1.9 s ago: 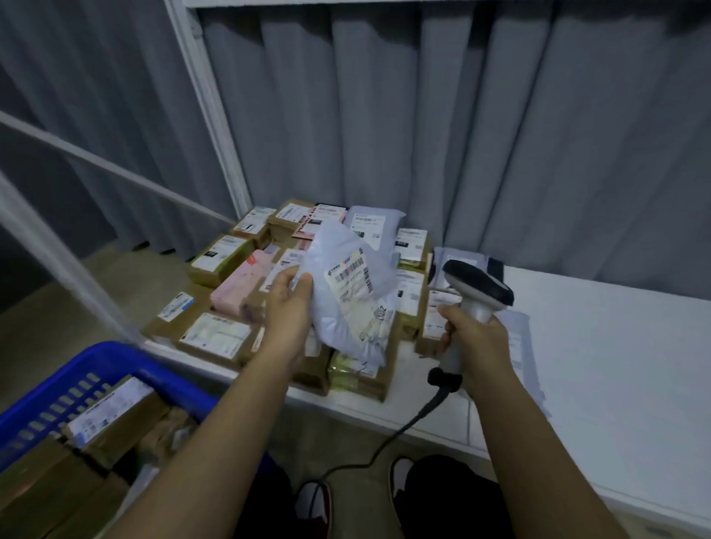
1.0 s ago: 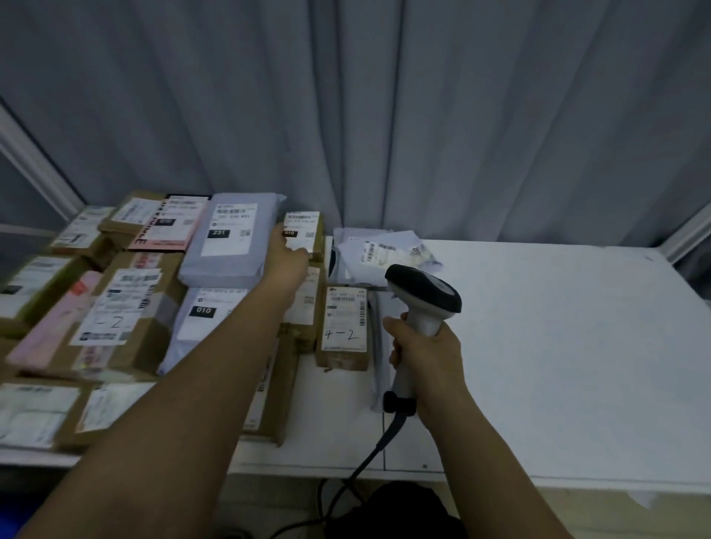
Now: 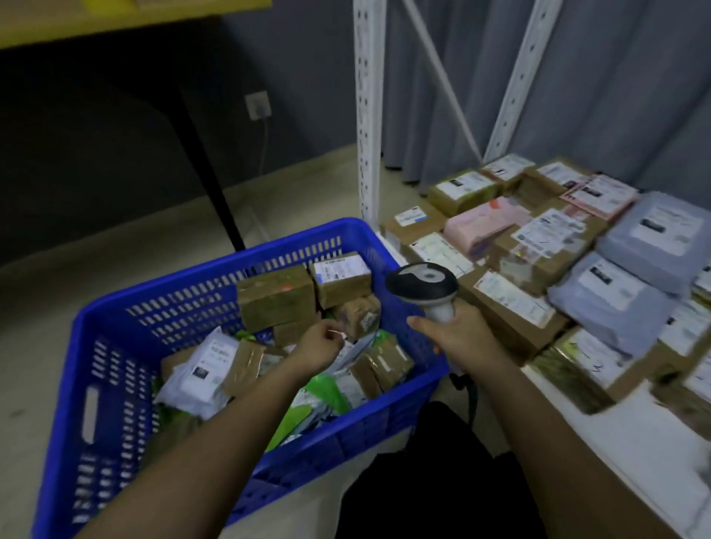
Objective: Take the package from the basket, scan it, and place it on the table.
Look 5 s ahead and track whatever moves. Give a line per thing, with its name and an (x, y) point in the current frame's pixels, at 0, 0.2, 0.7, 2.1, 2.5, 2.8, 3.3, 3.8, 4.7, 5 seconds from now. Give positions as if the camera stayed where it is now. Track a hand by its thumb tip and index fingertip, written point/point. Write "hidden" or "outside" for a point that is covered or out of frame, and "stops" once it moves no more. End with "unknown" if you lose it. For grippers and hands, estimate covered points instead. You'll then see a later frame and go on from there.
handheld barcode scanner: (430, 300) (427, 291) (447, 280) (707, 304) (666, 291) (665, 296) (657, 294) (672, 298) (610, 291) (600, 307)
small box with yellow and red-printed tape: (389, 362) (389, 362) (396, 356) (588, 276) (552, 277) (556, 272) (556, 277) (565, 286) (531, 228) (500, 262)
left hand: (338, 334)/(345, 333) (368, 348)/(372, 349) (404, 381)/(384, 332) (566, 231)/(535, 265) (504, 235)/(514, 262) (509, 225)/(500, 260) (500, 232)/(485, 249) (533, 261)/(513, 248) (519, 274)/(463, 216) (491, 297)/(460, 251)
right hand: (409, 317)/(423, 318) (411, 310)/(420, 304) (432, 296)/(441, 302) (660, 280)/(670, 279) (610, 280)/(622, 281) (612, 282)/(629, 279) (596, 290)/(619, 279) (630, 274)/(631, 280) (578, 275)/(590, 272) (559, 317)/(573, 313)

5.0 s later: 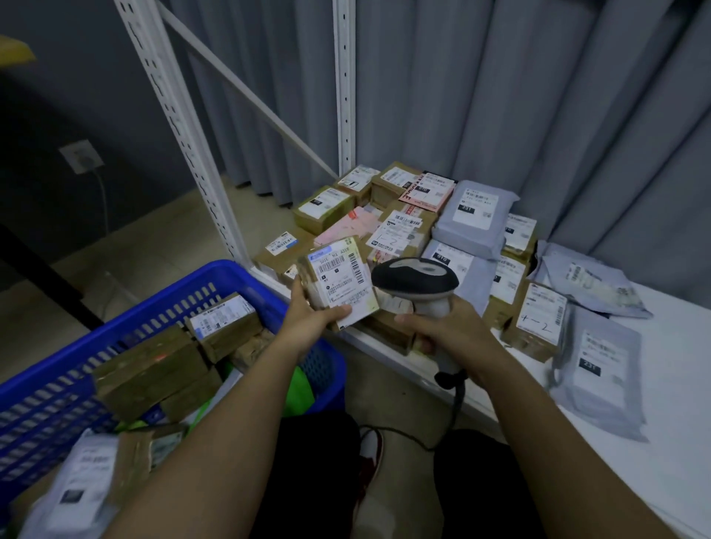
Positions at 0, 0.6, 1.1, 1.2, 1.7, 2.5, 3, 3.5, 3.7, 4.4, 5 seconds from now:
handheld barcode scanner: (422, 297) (441, 299) (523, 277) (565, 282) (684, 325) (614, 327) (327, 331) (214, 335) (212, 328) (239, 306) (463, 280)
small box with yellow and red-printed tape: (339, 281) (351, 284) (430, 255) (486, 254) (611, 268) (560, 369) (519, 396) stops
brown box marked 3-1: (150, 373) (150, 373) (150, 373) (150, 373) (150, 373) (150, 373) (150, 373) (150, 373) (161, 373) (164, 362) (378, 286)
left hand: (351, 310)/(318, 273) (358, 312)/(324, 274) (411, 285)/(375, 270) (450, 285)/(417, 268) (575, 281)/(548, 268) (504, 373)/(505, 360) (272, 348)/(271, 341) (156, 406)/(136, 392) (148, 390)/(106, 366) (152, 384)/(103, 392) (351, 335)/(318, 254)
right hand: (396, 315)/(407, 307) (409, 318)/(428, 327) (490, 279)/(499, 287) (528, 280)/(535, 292) (642, 318)/(651, 326) (580, 325)/(586, 338) (320, 352)/(322, 334) (205, 349)/(215, 346) (206, 336)/(213, 342) (226, 316)/(233, 312) (437, 258)/(445, 278)

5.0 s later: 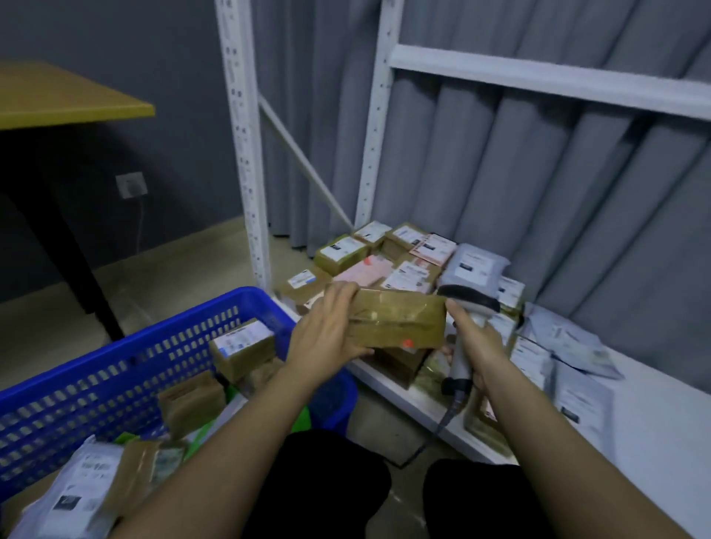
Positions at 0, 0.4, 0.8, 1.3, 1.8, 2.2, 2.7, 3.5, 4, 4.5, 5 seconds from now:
handheld barcode scanner: (468, 317) (493, 340) (504, 320) (502, 328) (462, 322) (471, 323) (467, 336) (515, 336) (650, 389) outside outside
brown box marked 3-1: (394, 319) (416, 315) (418, 318) (393, 360) (401, 356) (389, 325) (376, 322) (424, 316) (542, 334) (658, 425) (654, 387)
left hand: (377, 351)/(358, 283) (416, 353)/(409, 300) (384, 303)/(373, 310) (379, 336)/(370, 302) (377, 291)/(373, 319) (393, 333)/(366, 291) (382, 333)/(356, 293) (425, 314)/(404, 310) (555, 331)/(531, 311) (685, 413)/(642, 404) outside
right hand: (449, 297)/(453, 315) (475, 319)/(474, 326) (475, 321)/(481, 316) (470, 330)/(478, 324) (434, 328)/(449, 314) (453, 318)/(459, 313) (435, 346)/(452, 359) (484, 329)/(485, 336) (629, 374)/(623, 375) outside outside

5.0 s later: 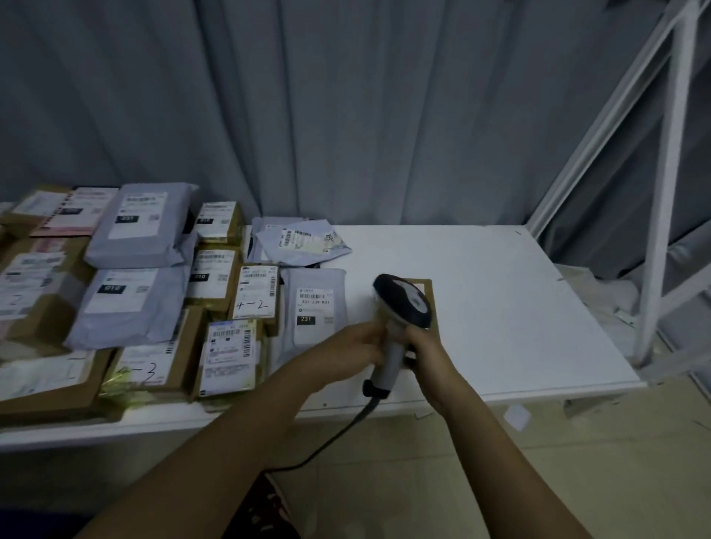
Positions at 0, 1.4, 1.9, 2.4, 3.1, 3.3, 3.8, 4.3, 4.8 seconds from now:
handheld barcode scanner: (398, 320) (241, 248) hidden hidden outside outside outside outside outside
left hand: (391, 353)/(402, 338) (263, 274)/(258, 269) unknown
right hand: (396, 334)/(385, 324) (298, 277)/(297, 241) unknown

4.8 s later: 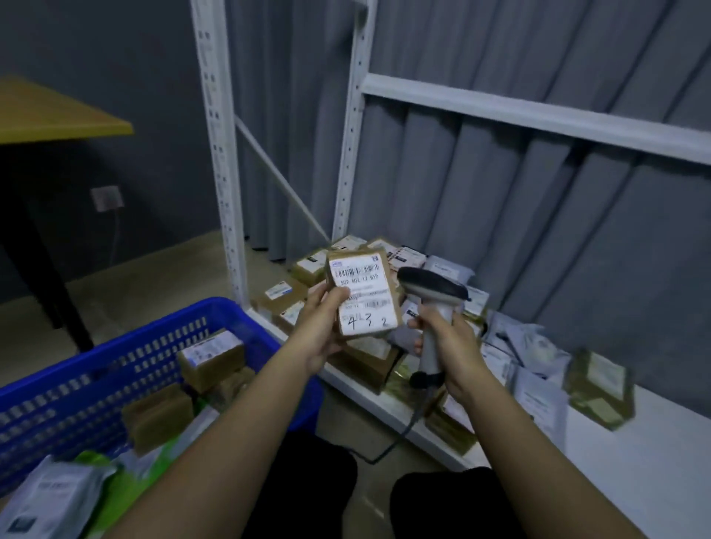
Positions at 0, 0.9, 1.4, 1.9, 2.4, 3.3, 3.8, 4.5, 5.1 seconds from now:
handheld barcode scanner: (432, 306) (429, 328) (432, 333) (438, 330) (417, 307) (399, 292) (408, 300) (354, 348) (235, 393)
small brown box marked 4-3 2: (362, 292) (356, 314) (349, 317) (340, 314) (321, 285) (335, 266) (353, 268) stops
left hand: (348, 291)/(345, 282) (355, 329)/(334, 309) (349, 332)/(327, 312) (339, 323)/(316, 326) (308, 283)/(306, 288) (342, 257)/(321, 270) (345, 263)/(322, 258) (300, 336)/(300, 323) (168, 481)/(168, 465)
right hand: (419, 309)/(416, 311) (415, 336)/(421, 334) (410, 346)/(424, 352) (418, 338)/(427, 345) (400, 309)/(402, 317) (384, 295)/(389, 305) (393, 302)/(394, 309) (344, 348)/(348, 345) (221, 404)/(226, 403)

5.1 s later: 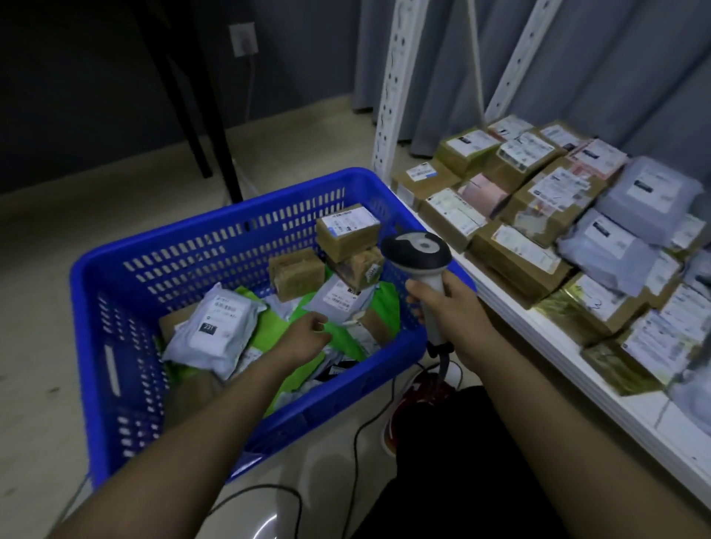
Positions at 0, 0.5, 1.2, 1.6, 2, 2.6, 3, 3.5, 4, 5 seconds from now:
handheld barcode scanner: (421, 271) (449, 260) (587, 237) outside outside (687, 295) (688, 295) outside outside outside
flat brown box with red-logo label: (370, 330) (383, 337) (441, 226) (664, 222) (603, 255) (551, 253) (550, 254) (618, 284) outside (705, 296)
left hand: (330, 332)/(325, 319) (364, 327)/(380, 308) (425, 247)/(406, 249) (631, 242)/(617, 221) (582, 256)/(576, 255) (538, 256)/(525, 254) (541, 256)/(527, 253) (608, 277)/(596, 269) outside (703, 279)/(696, 276)
right hand: (405, 279)/(408, 279) (439, 270)/(441, 269) (569, 233)/(567, 233) outside (697, 276)/(697, 275) (638, 291)/(655, 320) (642, 292)/(656, 320) outside outside outside

